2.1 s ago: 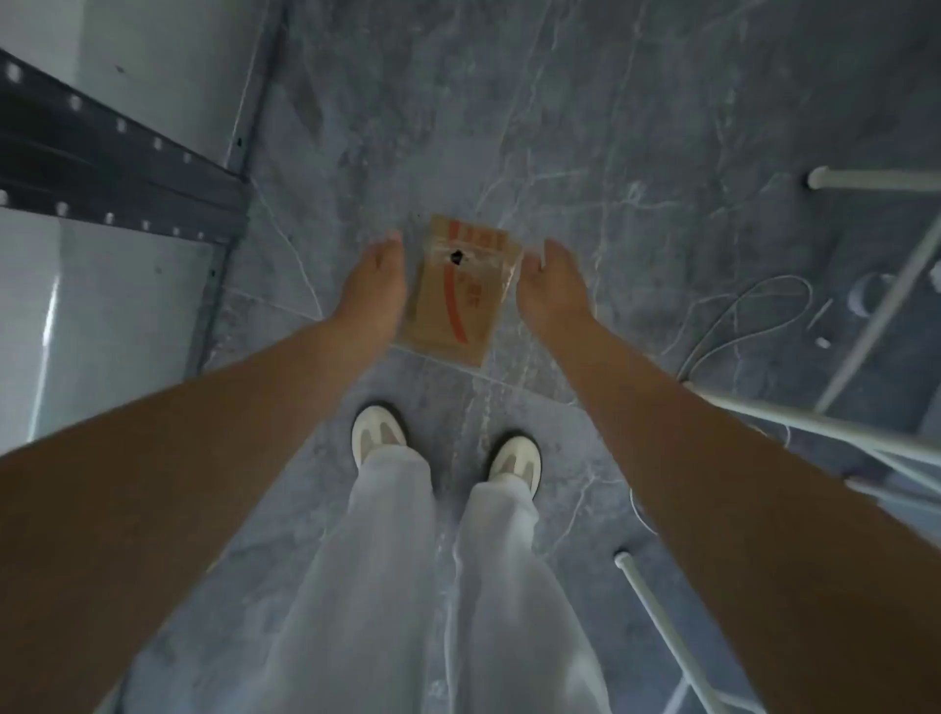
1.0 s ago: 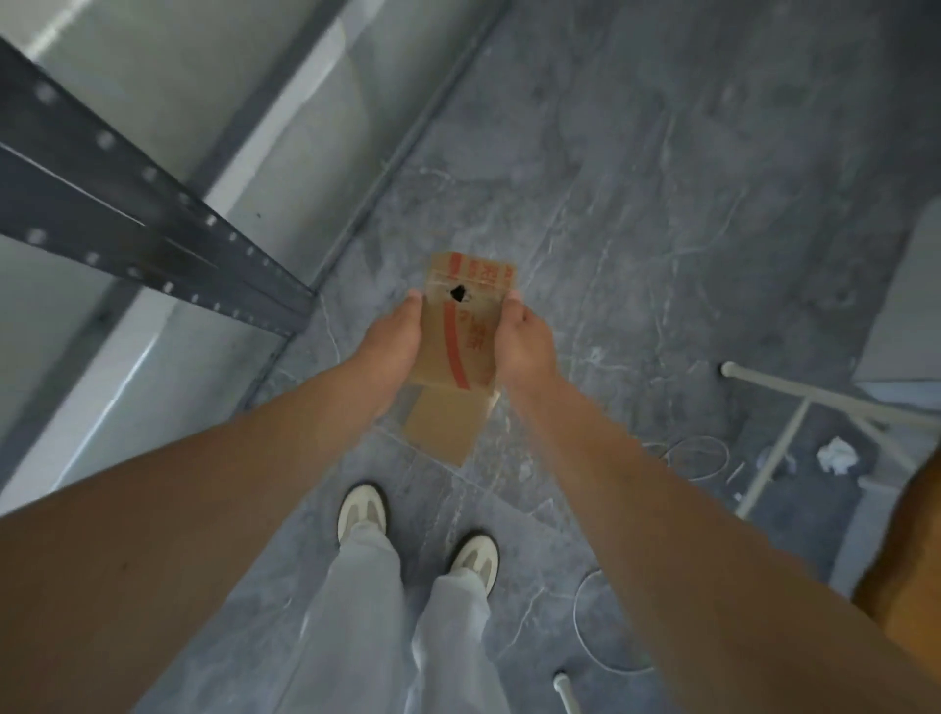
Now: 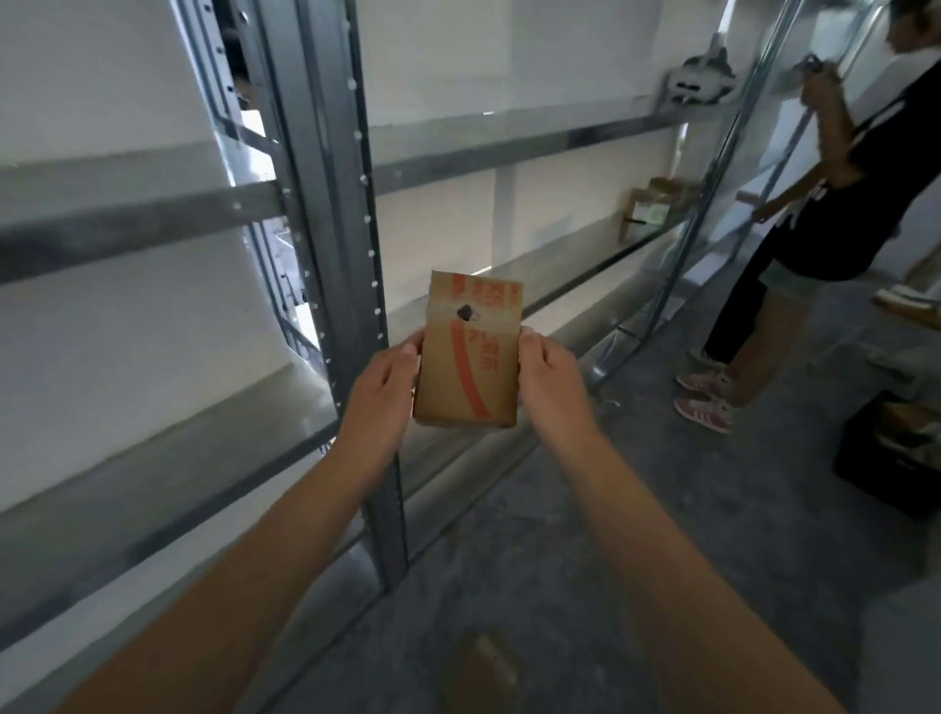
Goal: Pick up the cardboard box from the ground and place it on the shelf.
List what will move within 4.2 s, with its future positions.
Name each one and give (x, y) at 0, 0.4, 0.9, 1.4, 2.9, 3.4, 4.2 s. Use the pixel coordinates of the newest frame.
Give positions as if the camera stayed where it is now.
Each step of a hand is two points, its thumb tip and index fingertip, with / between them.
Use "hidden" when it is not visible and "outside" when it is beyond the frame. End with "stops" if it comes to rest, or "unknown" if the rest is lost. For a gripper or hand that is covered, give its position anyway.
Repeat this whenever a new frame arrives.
cardboard box with red print and green note: (469, 350) (92, 306) hidden hidden hidden hidden hidden
left hand: (408, 338)/(433, 325) outside/(9, 259) unknown
right hand: (529, 325)/(503, 352) (248, 256)/(220, 292) outside unknown

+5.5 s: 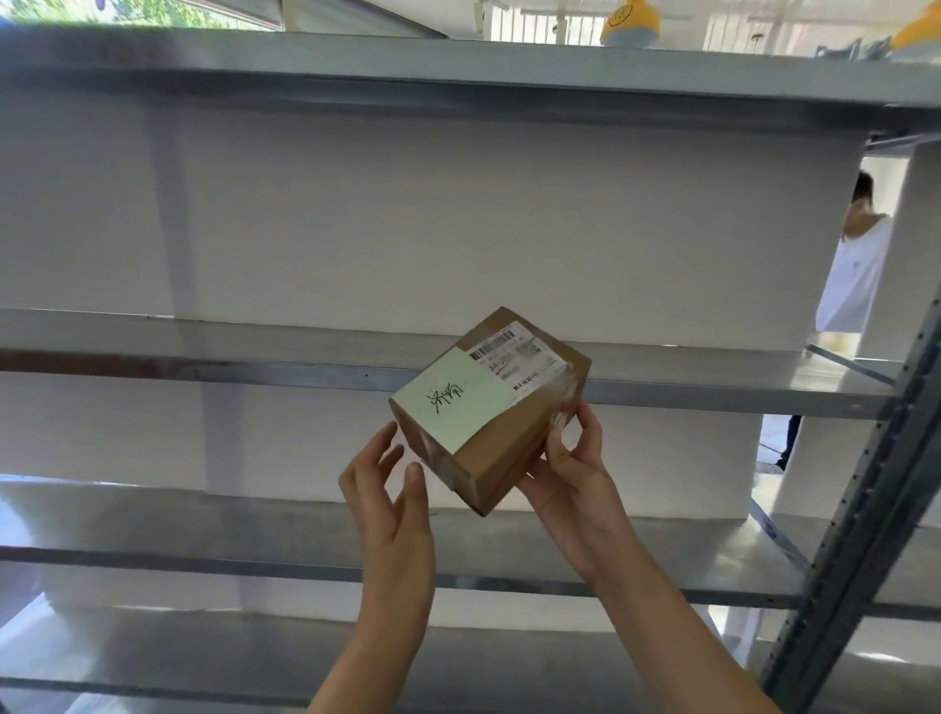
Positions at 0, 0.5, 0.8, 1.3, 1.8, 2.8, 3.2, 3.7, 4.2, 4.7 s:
cardboard box with red print and green note: (490, 406) (475, 405) (480, 401) (425, 427) (179, 613) outside outside outside outside outside
left hand: (417, 459)/(401, 421) (381, 452)/(391, 414) (377, 433)/(391, 388) (323, 475)/(321, 413) outside unknown
right hand: (541, 432)/(553, 385) (578, 392)/(539, 392) (571, 409)/(545, 391) (500, 407)/(488, 370) (307, 534)/(272, 500) outside outside outside outside outside

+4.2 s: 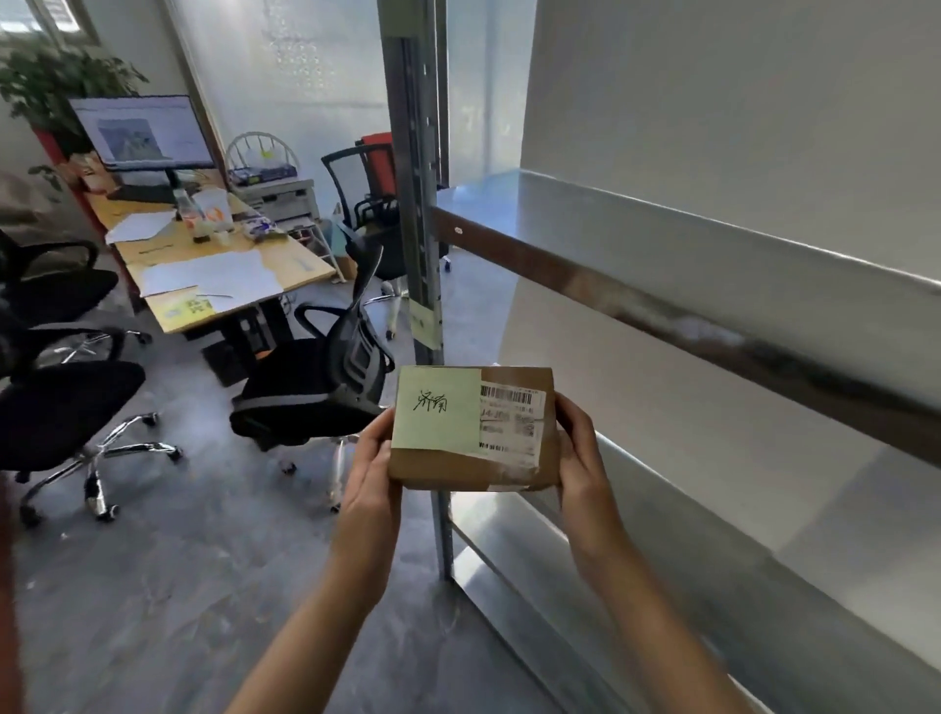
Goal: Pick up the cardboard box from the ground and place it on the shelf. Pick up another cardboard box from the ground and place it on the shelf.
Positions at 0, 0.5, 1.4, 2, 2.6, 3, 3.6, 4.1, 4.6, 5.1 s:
cardboard box with red print and green note: (473, 428) (498, 410) (436, 426) (466, 443) (534, 455) (555, 456) (555, 456) (547, 448) stops
left hand: (391, 446)/(407, 407) (416, 385)/(432, 361) (357, 366)/(388, 366) (398, 379)/(420, 383) (477, 396)/(493, 397) (500, 396)/(513, 400) (504, 397)/(514, 399) (481, 389)/(497, 379) (635, 496)/(655, 454) outside
right hand: (557, 422)/(541, 391) (535, 389)/(530, 367) (451, 417)/(455, 397) (490, 423)/(488, 409) (560, 442)/(561, 436) (582, 442)/(581, 437) (583, 442)/(576, 447) (598, 453)/(592, 458) (725, 524)/(750, 507) unknown

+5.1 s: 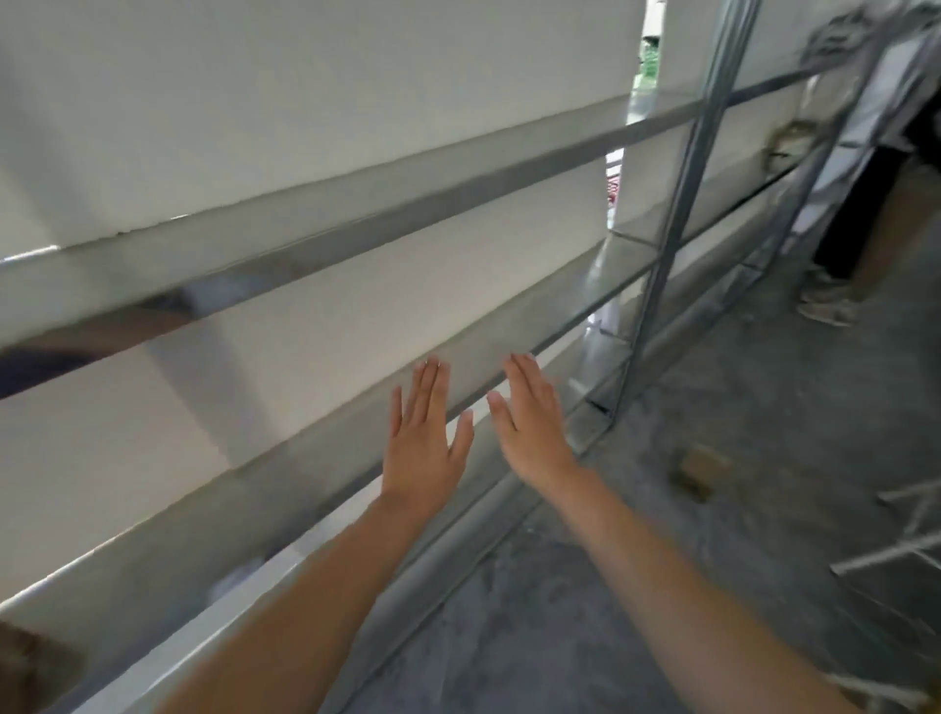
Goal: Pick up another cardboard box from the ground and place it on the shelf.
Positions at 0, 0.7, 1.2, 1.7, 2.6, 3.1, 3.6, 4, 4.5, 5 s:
left hand: (462, 410)/(439, 363) (748, 359)/(739, 319) (739, 281)/(733, 259) (790, 280)/(783, 261) (827, 279)/(814, 269) (789, 293)/(779, 289) (745, 356)/(733, 357) (713, 408)/(703, 408) (679, 465)/(673, 473) (703, 480)/(685, 479)
right hand: (495, 391)/(507, 354) (760, 365)/(785, 338) (788, 306)/(810, 293) (820, 297)/(837, 286) (860, 294)/(863, 291) (816, 312)/(816, 314) (777, 372)/(774, 373) (741, 428)/(740, 429) (721, 444)/(721, 446) (724, 452)/(724, 462)

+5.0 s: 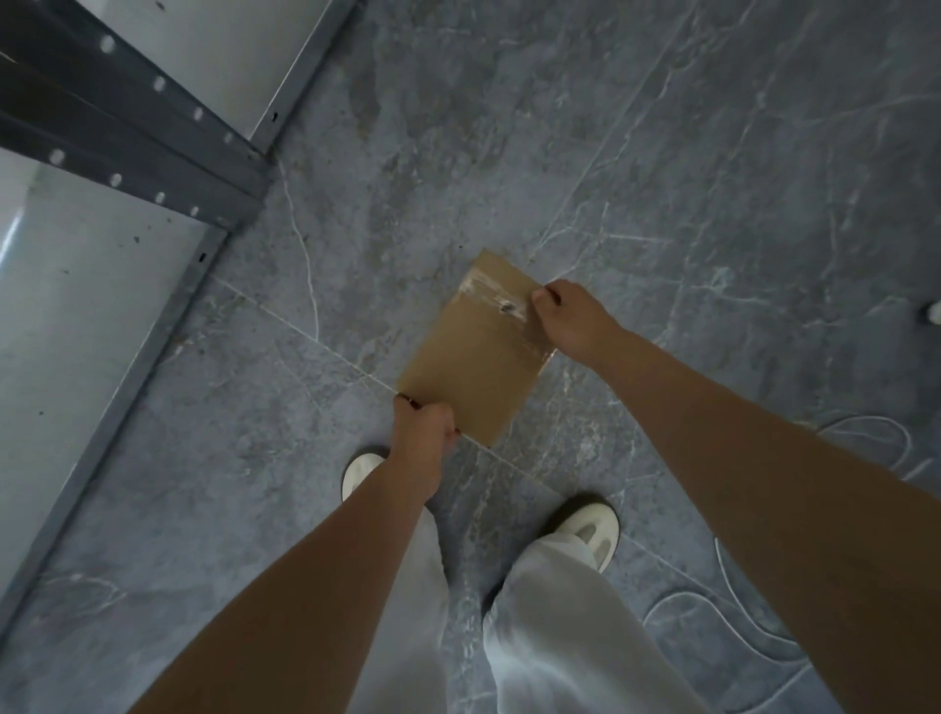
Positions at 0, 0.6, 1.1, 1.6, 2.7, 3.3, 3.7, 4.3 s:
plain cardboard box with blue-lettered tape: (476, 347) (461, 282) hidden hidden hidden hidden hidden hidden
left hand: (445, 428)/(415, 395) (353, 357)/(330, 315) unknown
right hand: (537, 289)/(539, 307) (623, 121)/(586, 167) unknown

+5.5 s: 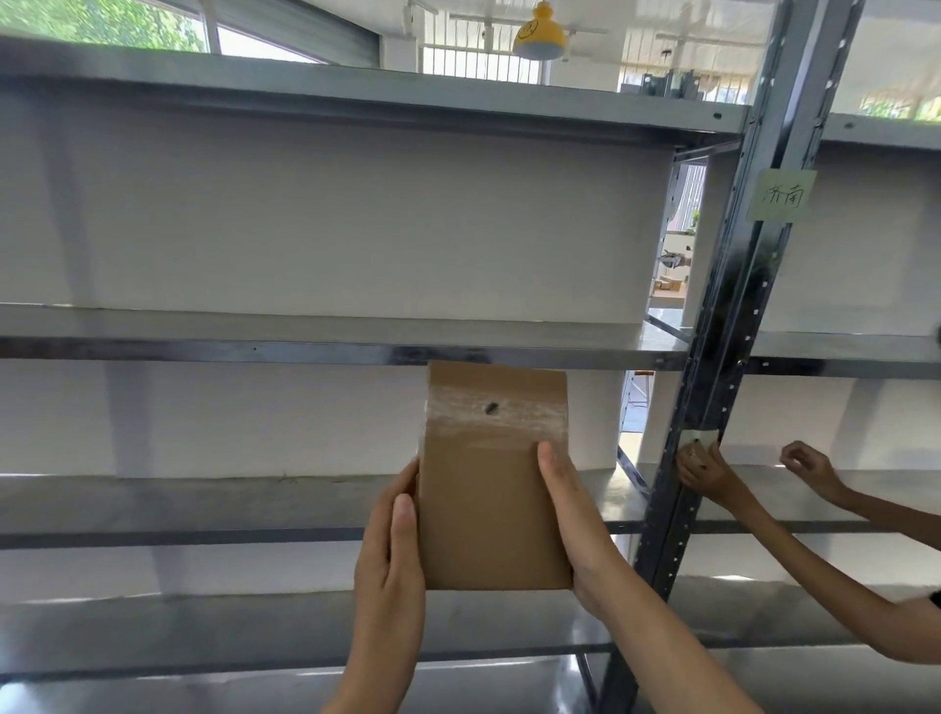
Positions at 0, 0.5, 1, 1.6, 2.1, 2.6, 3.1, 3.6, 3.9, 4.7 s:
plain cardboard box with blue-lettered tape: (494, 477) (498, 464) (477, 479) (469, 447) (481, 445) (510, 453) (477, 450) (482, 451) (467, 479) (467, 487)
left hand: (407, 494)/(422, 456) (435, 503)/(402, 449) (483, 511)/(455, 465) (413, 455)/(416, 414) (416, 458)/(429, 413) (423, 483)/(449, 473) (396, 467)/(419, 488) (416, 501)/(431, 461) (384, 480)/(425, 475) (377, 494)/(413, 487)

